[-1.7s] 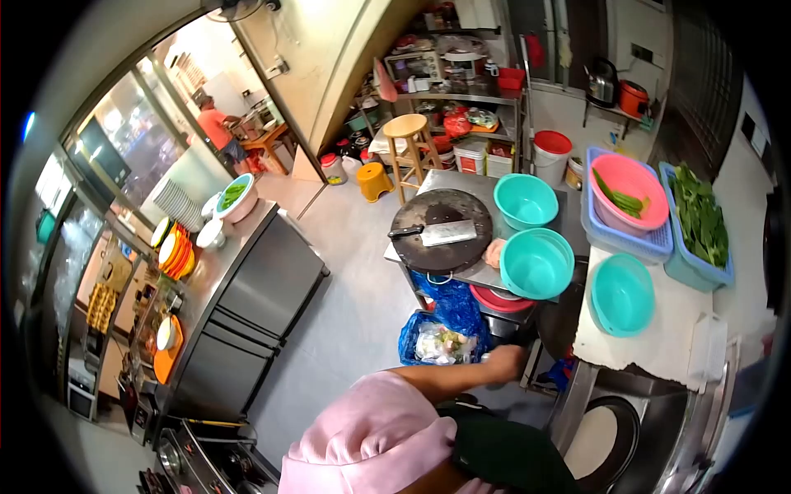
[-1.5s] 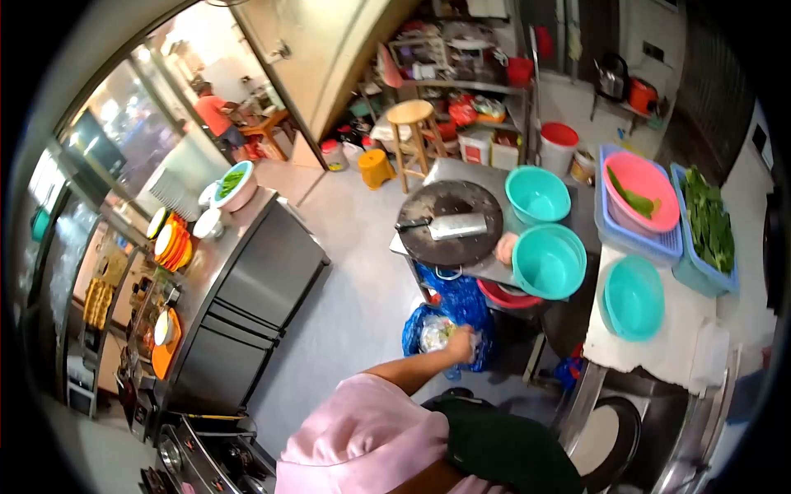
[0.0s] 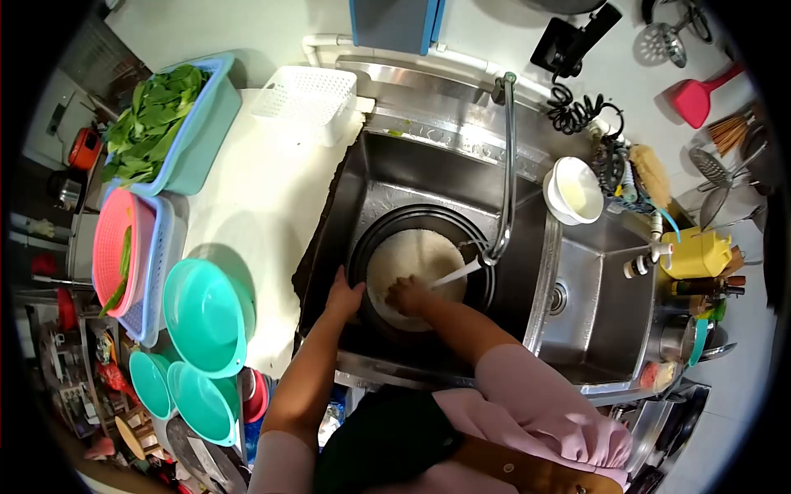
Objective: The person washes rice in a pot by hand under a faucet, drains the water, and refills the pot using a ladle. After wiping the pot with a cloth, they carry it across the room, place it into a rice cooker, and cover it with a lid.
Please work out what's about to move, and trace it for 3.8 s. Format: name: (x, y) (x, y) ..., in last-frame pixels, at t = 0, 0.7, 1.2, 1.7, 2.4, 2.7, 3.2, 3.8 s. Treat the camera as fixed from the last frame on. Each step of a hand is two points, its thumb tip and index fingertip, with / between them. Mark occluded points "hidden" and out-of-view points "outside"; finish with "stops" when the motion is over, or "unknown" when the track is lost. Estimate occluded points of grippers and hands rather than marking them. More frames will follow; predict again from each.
black-rimmed rice cooker pot: (420, 274) (420, 271) (418, 271) (419, 250) (419, 250) (421, 271) stops
left hand: (360, 286)/(346, 266) (360, 283)/(350, 264) (362, 286)/(353, 268) (493, 272)/(483, 249) (436, 263)/(435, 224) (362, 288)/(349, 267) stops
right hand: (401, 310)/(391, 302) (406, 255)/(414, 261) (414, 300)/(404, 283) (492, 257)/(471, 239) (428, 296)/(427, 272) (399, 278)/(405, 274) (378, 263)/(396, 249) (434, 278)/(443, 254)

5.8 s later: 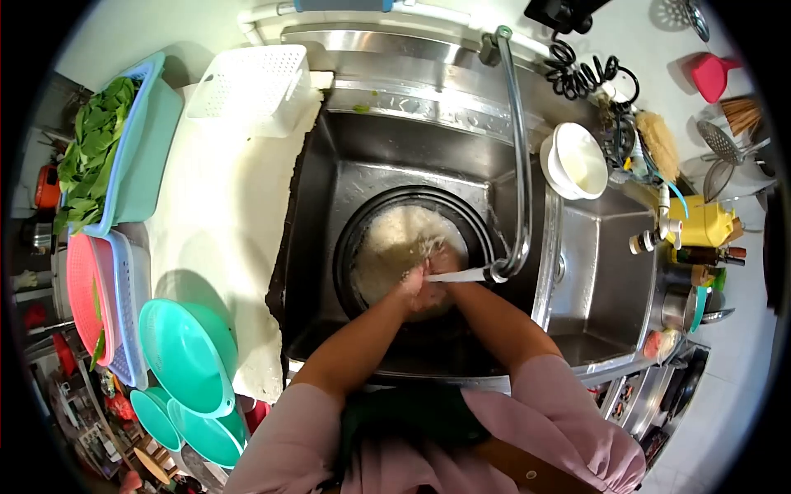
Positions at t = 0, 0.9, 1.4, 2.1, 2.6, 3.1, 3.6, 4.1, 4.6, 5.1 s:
left hand: (421, 261)/(436, 268) (384, 268)/(396, 284) (397, 259)/(408, 266) (407, 252)/(423, 258) (359, 255)/(376, 262) (402, 267)/(409, 265) (391, 243)/(402, 244) (398, 274)/(399, 284) (392, 263)/(412, 275) (413, 263)/(425, 262)
right hand: (422, 255)/(426, 248) (426, 266)/(435, 249) (396, 266)/(385, 267) (435, 241)/(440, 245) (369, 258)/(373, 249) (399, 263)/(397, 264) (400, 241)/(398, 232) (425, 270)/(424, 249) (401, 281)/(404, 279) (405, 272)/(404, 263)

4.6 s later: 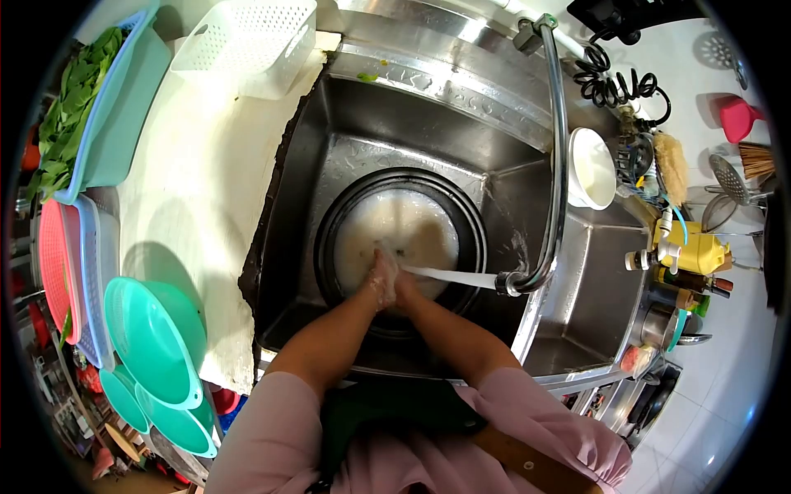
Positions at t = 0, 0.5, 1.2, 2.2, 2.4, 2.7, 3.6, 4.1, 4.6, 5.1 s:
left hand: (378, 249)/(398, 263) (400, 250)/(413, 250) (374, 247)/(362, 239) (392, 251)/(403, 254) (396, 249)/(412, 250) (359, 248)/(372, 257) (386, 251)/(398, 252) (399, 247)/(416, 253) (406, 225)/(417, 234) (356, 223)/(360, 235)
right hand: (385, 267)/(387, 265) (392, 260)/(392, 250) (406, 210)/(409, 201) (395, 261)/(389, 266) (400, 254)/(400, 250) (413, 210)/(415, 205) (386, 252)/(381, 254) (398, 247)/(399, 243) (414, 252)/(425, 242) (375, 255)/(359, 253)

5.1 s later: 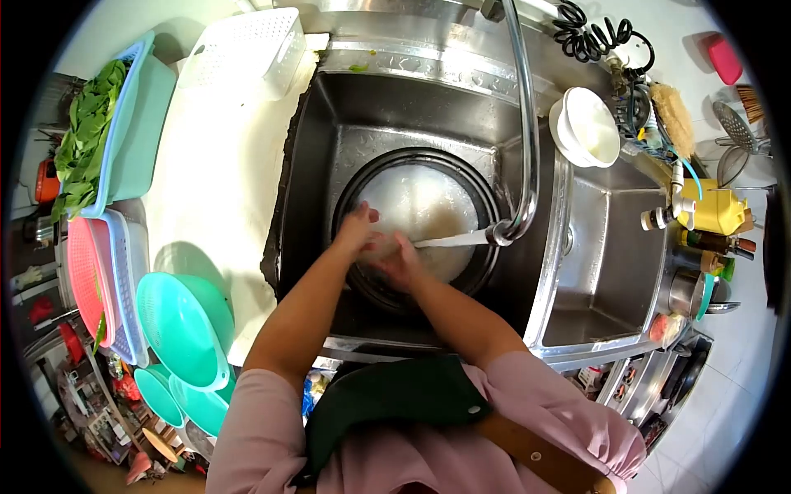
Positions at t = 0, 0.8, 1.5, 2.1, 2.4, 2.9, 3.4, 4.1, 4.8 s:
left hand: (368, 205)/(374, 216) (319, 207)/(332, 214) (434, 216)/(428, 224) (336, 222)/(335, 198) (339, 242)/(322, 219) (344, 255)/(328, 228) stops
right hand: (390, 234)/(376, 234) (361, 271)/(362, 272) (434, 275)/(438, 271) (449, 243)/(457, 232) (370, 257)/(367, 237) (420, 285)/(424, 275) (479, 258)/(481, 236) (392, 215)/(392, 210) (432, 177)/(429, 169)

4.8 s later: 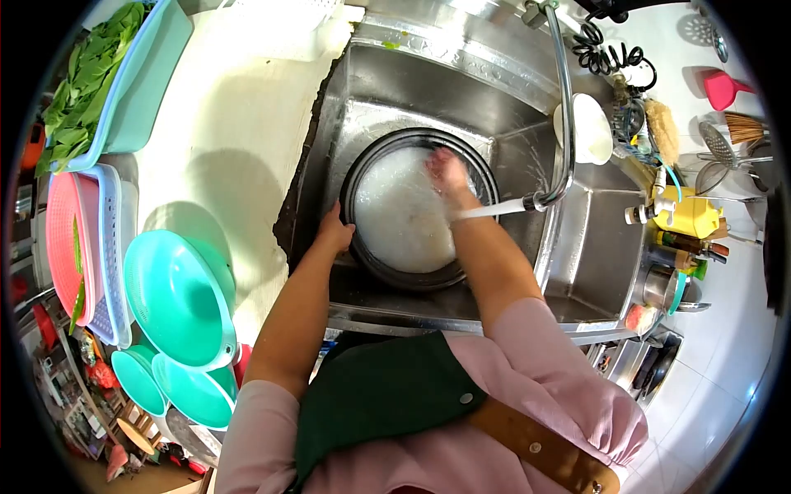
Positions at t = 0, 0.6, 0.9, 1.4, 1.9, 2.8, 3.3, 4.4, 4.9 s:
black-rimmed rice cooker pot: (417, 209) (420, 215) (423, 238) (421, 227) (421, 227) (418, 233) (414, 234) (409, 228) (410, 227)
curved metal faucet spout: (566, 105) (566, 105) (604, 84) (603, 76) stops
left hand: (355, 227)/(336, 203) (347, 237)/(340, 207) (300, 250)/(286, 223) (283, 246)/(260, 219) (279, 242)/(253, 218) unknown
right hand: (437, 159)/(434, 151) (618, 162)/(614, 139) (643, 193)/(642, 187) (468, 268)/(468, 272) (476, 260)/(473, 261) (489, 240)/(489, 242) (487, 231)/(490, 236) (484, 213)/(484, 220) (482, 208)/(482, 214)

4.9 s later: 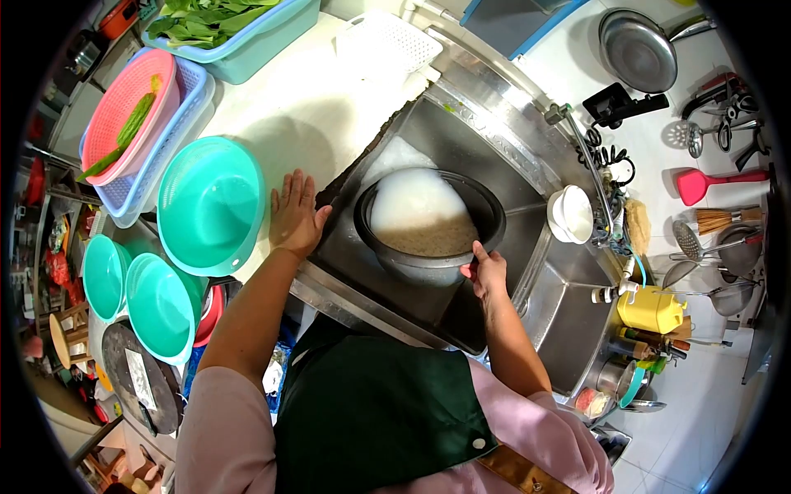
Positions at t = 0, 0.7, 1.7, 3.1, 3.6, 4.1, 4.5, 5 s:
black-rimmed rice cooker pot: (429, 224) (428, 222) (427, 219) (428, 219) (429, 218) (428, 218) (429, 218) (434, 244)
right hand: (477, 242)/(475, 249) (476, 232)/(476, 242) (474, 223)/(473, 230) (475, 213)/(474, 221) (476, 212)/(473, 216) (475, 208)/(473, 213) (476, 205)/(474, 216) (471, 288)/(468, 290)

